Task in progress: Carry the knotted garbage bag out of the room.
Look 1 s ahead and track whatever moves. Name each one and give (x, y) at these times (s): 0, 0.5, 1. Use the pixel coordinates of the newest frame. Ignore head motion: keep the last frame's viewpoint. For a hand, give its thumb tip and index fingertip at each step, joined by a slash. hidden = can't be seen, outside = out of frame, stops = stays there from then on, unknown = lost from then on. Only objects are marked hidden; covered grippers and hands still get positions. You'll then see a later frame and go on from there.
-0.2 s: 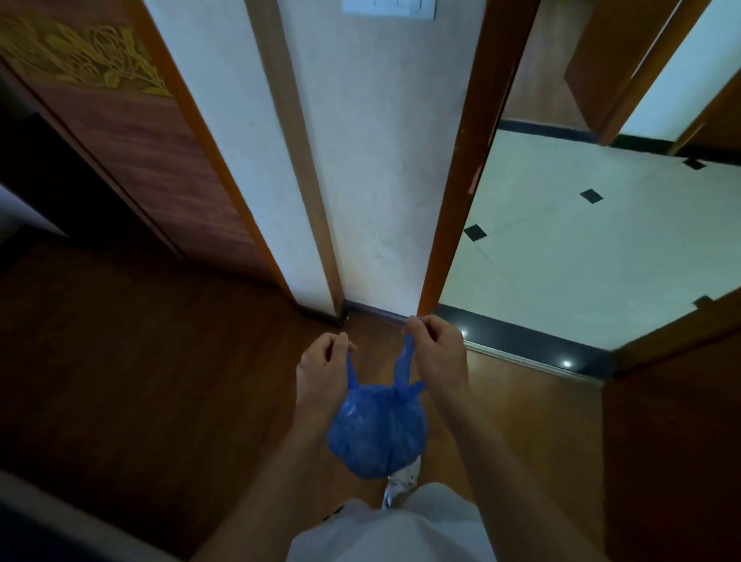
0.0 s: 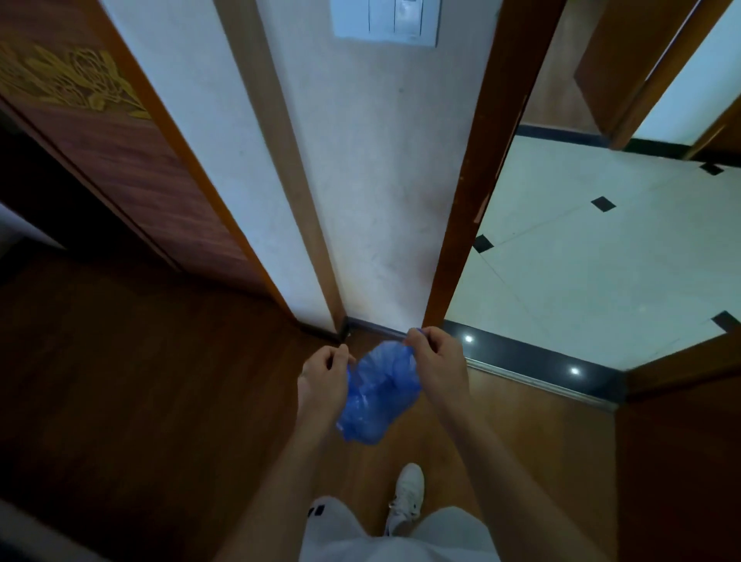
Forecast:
blue plastic garbage bag: (377, 392) (366, 327) (378, 337)
left hand: (340, 348)/(352, 363) (333, 300)/(337, 304) (361, 329)/(361, 332)
right hand: (414, 333)/(405, 346) (402, 282)/(396, 290) (399, 328)/(395, 332)

